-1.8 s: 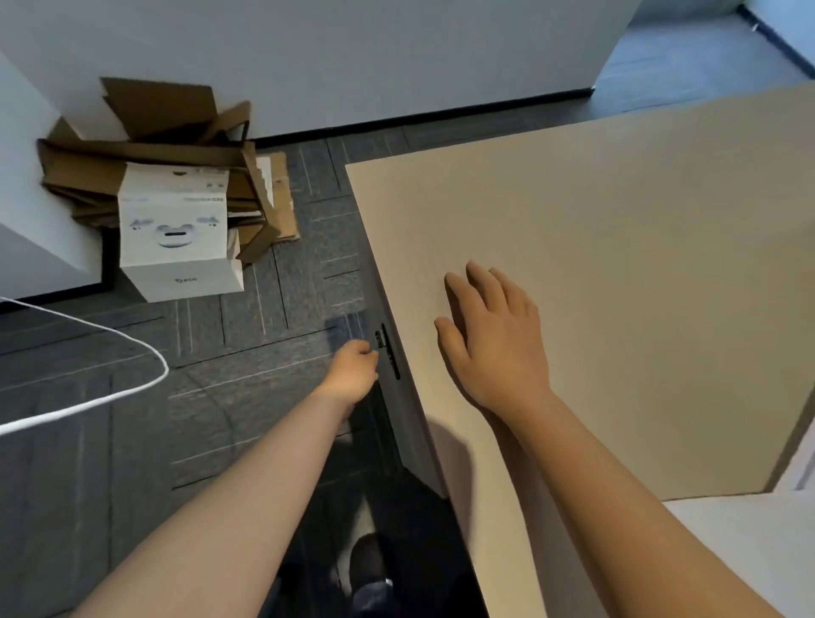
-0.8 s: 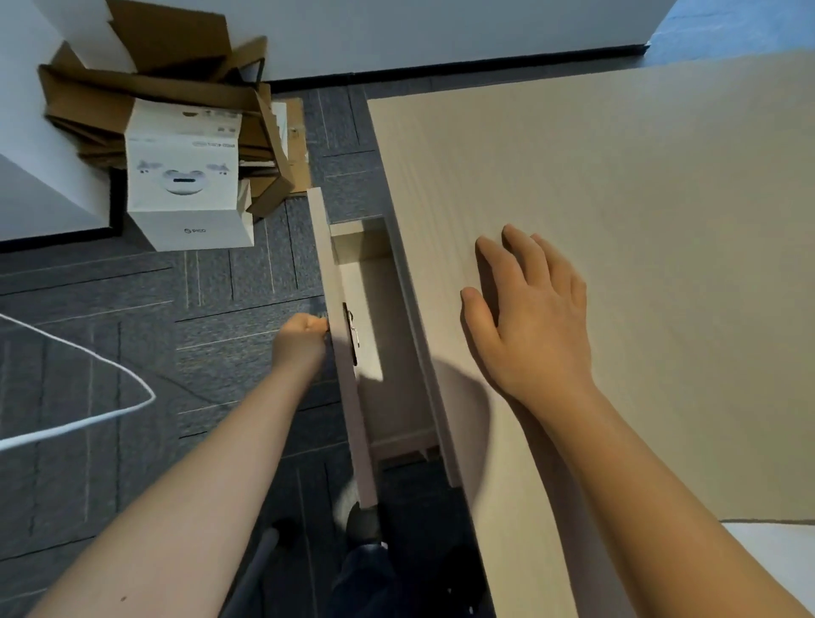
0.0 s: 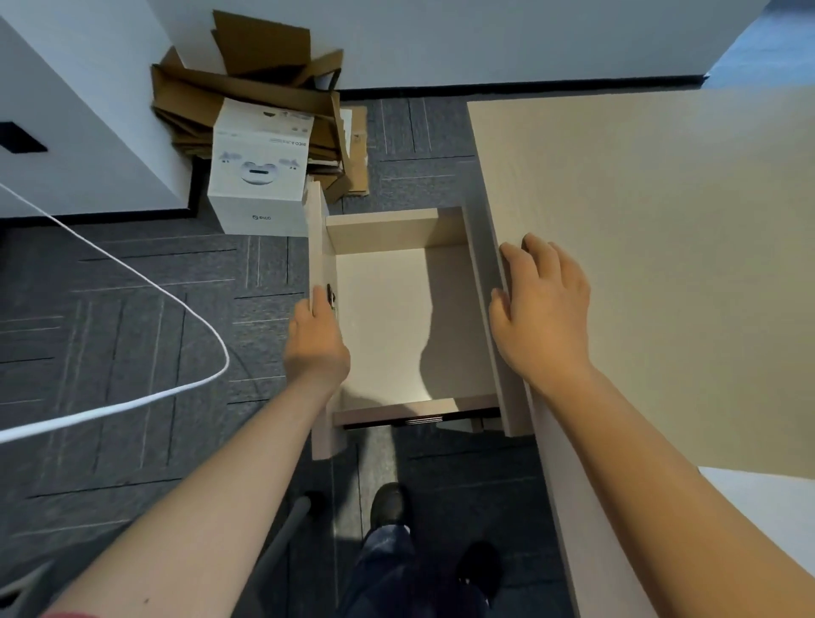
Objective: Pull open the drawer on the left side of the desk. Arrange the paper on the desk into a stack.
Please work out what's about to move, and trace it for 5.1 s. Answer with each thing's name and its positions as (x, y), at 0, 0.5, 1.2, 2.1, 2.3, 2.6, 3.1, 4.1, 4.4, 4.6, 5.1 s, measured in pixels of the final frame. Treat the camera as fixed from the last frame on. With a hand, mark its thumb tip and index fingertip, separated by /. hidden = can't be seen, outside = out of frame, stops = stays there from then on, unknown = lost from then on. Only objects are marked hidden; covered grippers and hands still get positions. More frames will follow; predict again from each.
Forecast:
light wooden desk drawer: (392, 321) (360, 323) (360, 323) hidden hidden hidden hidden hidden hidden hidden hidden
stack of white paper sheets: (770, 510) (770, 510) outside outside outside outside outside outside outside outside outside
left hand: (324, 340)/(314, 283) (469, 270)/(469, 254) outside outside outside outside outside outside outside outside outside
right hand: (499, 292)/(509, 252) (661, 307)/(651, 274) outside outside outside outside outside outside outside outside outside

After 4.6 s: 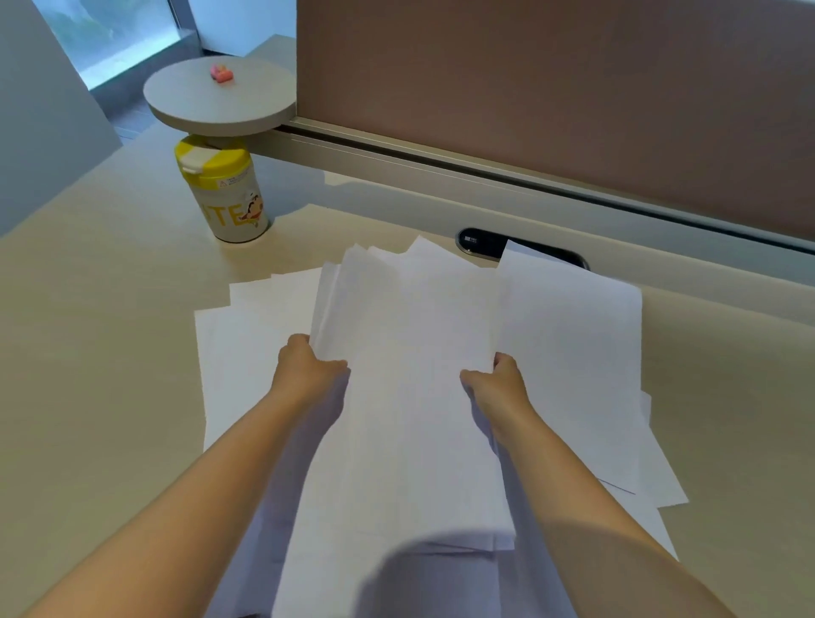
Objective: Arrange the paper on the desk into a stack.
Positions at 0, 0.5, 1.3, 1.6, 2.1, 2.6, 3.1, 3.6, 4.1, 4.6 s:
stack of white paper sheets: (407, 408) (421, 428) (389, 416) (467, 402) (468, 408) (453, 432) (434, 440) (425, 435) (432, 437) (413, 440)
left hand: (342, 360)/(317, 348) (289, 405)/(242, 396) (310, 416)/(311, 400) (375, 381)/(380, 371) (387, 359)/(381, 350) (350, 396)/(294, 385) (324, 402)/(290, 389) (322, 374)/(315, 363) (299, 389)/(301, 393) (331, 405)/(311, 420)
right hand: (459, 376)/(468, 354) (493, 377)/(488, 354) (449, 371)/(443, 337) (545, 361)/(554, 370) (571, 401)/(569, 360) (529, 394)/(554, 356) (502, 392)/(530, 357) (501, 403)/(526, 374) (514, 403)/(508, 396) (485, 395)/(476, 399)

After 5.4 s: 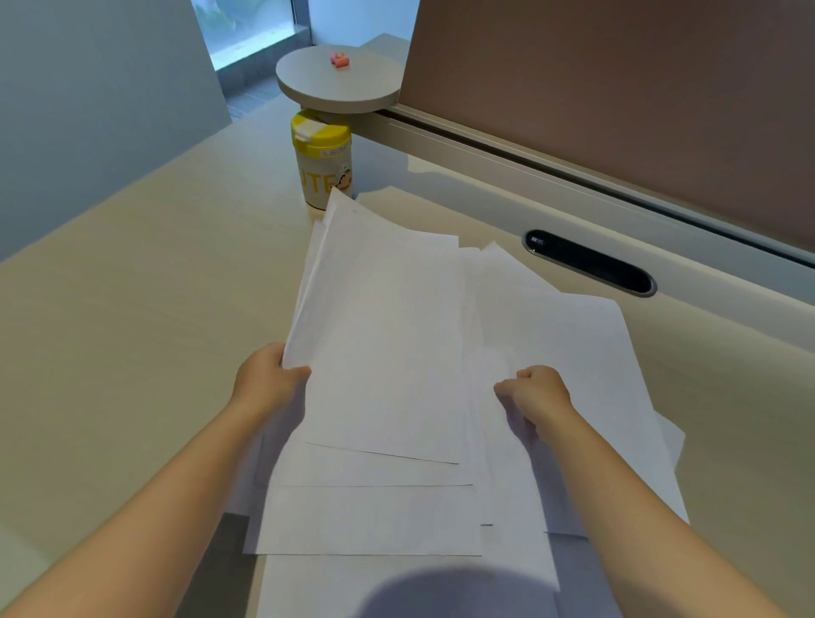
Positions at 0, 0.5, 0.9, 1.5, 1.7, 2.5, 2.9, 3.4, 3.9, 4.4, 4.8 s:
stack of white paper sheets: (401, 408) (390, 373) (373, 377) (351, 392) (365, 375) (451, 426) (459, 415) (482, 423) (507, 420) (495, 434) (491, 412)
left hand: (301, 365)/(301, 355) (280, 339)/(282, 322) (290, 347)/(297, 336) (276, 368)/(297, 350) (275, 357)/(276, 352) (331, 364)/(331, 375) (348, 373)/(351, 376) (360, 367)/(359, 367) (372, 377)/(367, 371) (396, 377)/(412, 390) (381, 345)/(393, 366)
right hand: (508, 399)/(521, 391) (541, 364)/(543, 378) (480, 341)/(476, 354) (418, 352)/(418, 329) (438, 343)/(440, 306) (549, 382)/(548, 379) (571, 364)/(558, 362) (610, 385)/(601, 384) (647, 390)/(639, 389) (584, 411)/(576, 400) (590, 386)/(587, 357)

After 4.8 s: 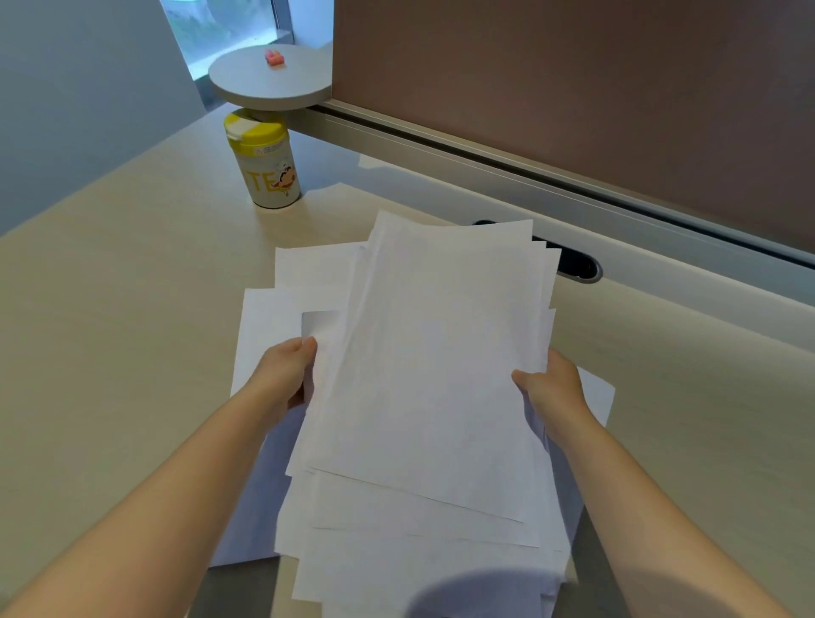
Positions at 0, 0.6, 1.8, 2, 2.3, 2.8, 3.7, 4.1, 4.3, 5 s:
stack of white paper sheets: (420, 401) (388, 400) (367, 413) (365, 415) (370, 406) (377, 401) (378, 413) (339, 248) (297, 120) (343, 166)
left hand: (310, 339)/(318, 359) (312, 354)/(311, 341) (278, 357)/(279, 361) (266, 371)/(225, 361) (304, 356)/(264, 342) (300, 355)/(261, 350) (281, 382)/(295, 359) (203, 270)/(208, 231) (144, 180)/(145, 132) (222, 192)/(221, 174)
right hand: (519, 373)/(521, 344) (466, 352)/(470, 342) (442, 369)/(454, 374) (461, 375)/(490, 366) (431, 356)/(444, 344) (453, 364)/(472, 350) (444, 389)/(438, 373) (431, 263)/(433, 235) (428, 169)/(442, 153) (434, 178)/(452, 167)

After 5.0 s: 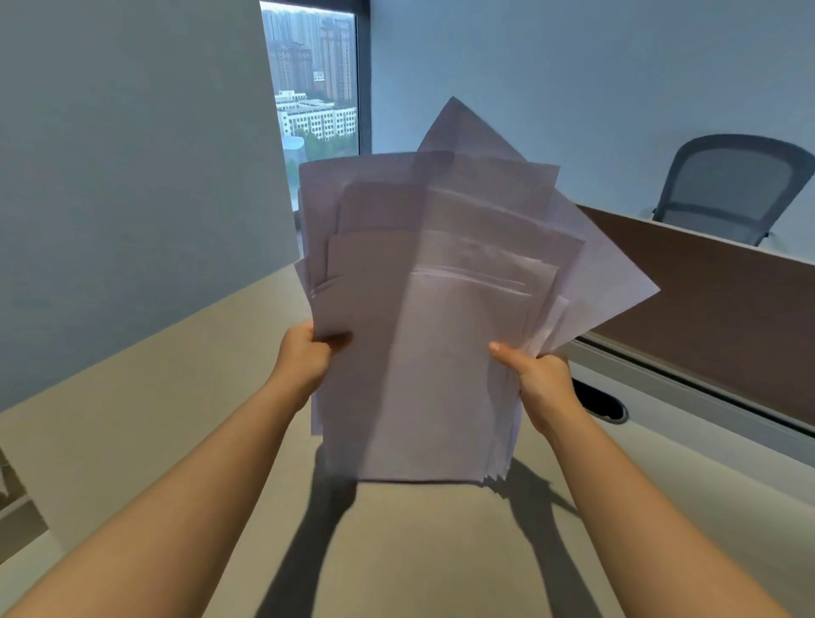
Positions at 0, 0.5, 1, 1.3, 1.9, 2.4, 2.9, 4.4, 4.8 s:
stack of white paper sheets: (427, 325) (416, 351) (417, 343) (405, 360) (403, 376) (400, 372) (402, 345) (389, 367) (395, 365)
left hand: (349, 335)/(347, 321) (355, 342)/(348, 303) (379, 317)/(368, 292) (348, 297)/(347, 273) (328, 250)/(321, 274) (336, 250)/(344, 275) (361, 330)/(352, 299) (353, 345)/(356, 316) (354, 348)/(356, 323)
right hand: (487, 341)/(499, 331) (467, 343)/(481, 307) (456, 330)/(466, 315) (468, 334)/(478, 314) (457, 341)/(474, 319) (460, 348)/(472, 329) (448, 332)/(459, 320) (475, 329)/(475, 285) (476, 323)/(473, 297)

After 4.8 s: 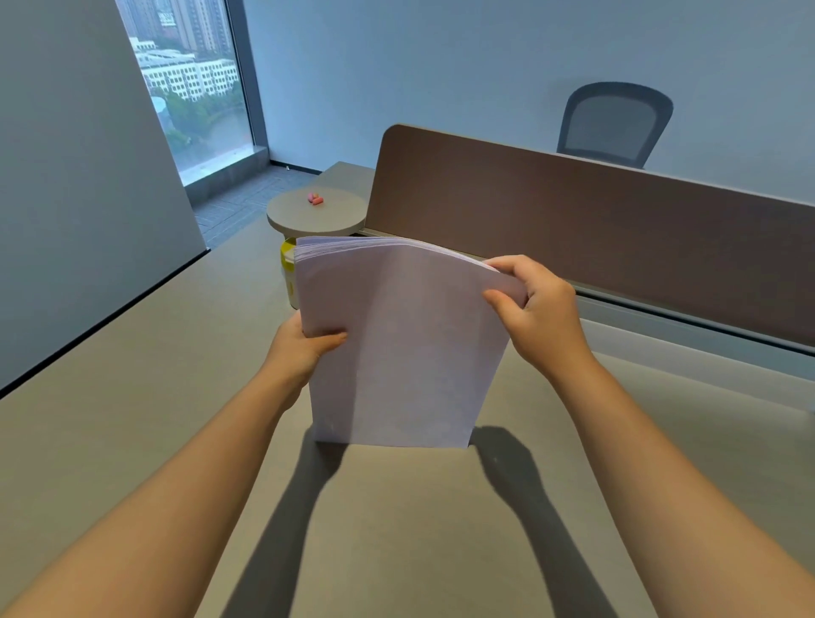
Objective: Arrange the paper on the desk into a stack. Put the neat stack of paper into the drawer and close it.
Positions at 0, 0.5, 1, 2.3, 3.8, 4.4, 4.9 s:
stack of white paper sheets: (401, 342) (394, 347) (386, 336) (378, 362) outside outside outside
left hand: (347, 332)/(338, 304) (360, 291)/(356, 284) (274, 316)/(262, 300) (292, 363)/(287, 351) outside outside outside
right hand: (489, 284)/(479, 257) (449, 313)/(439, 321) (476, 330)/(471, 320) (463, 369)/(454, 355) (20, 581)/(24, 554) (11, 566)/(3, 538) (13, 567)/(3, 538)

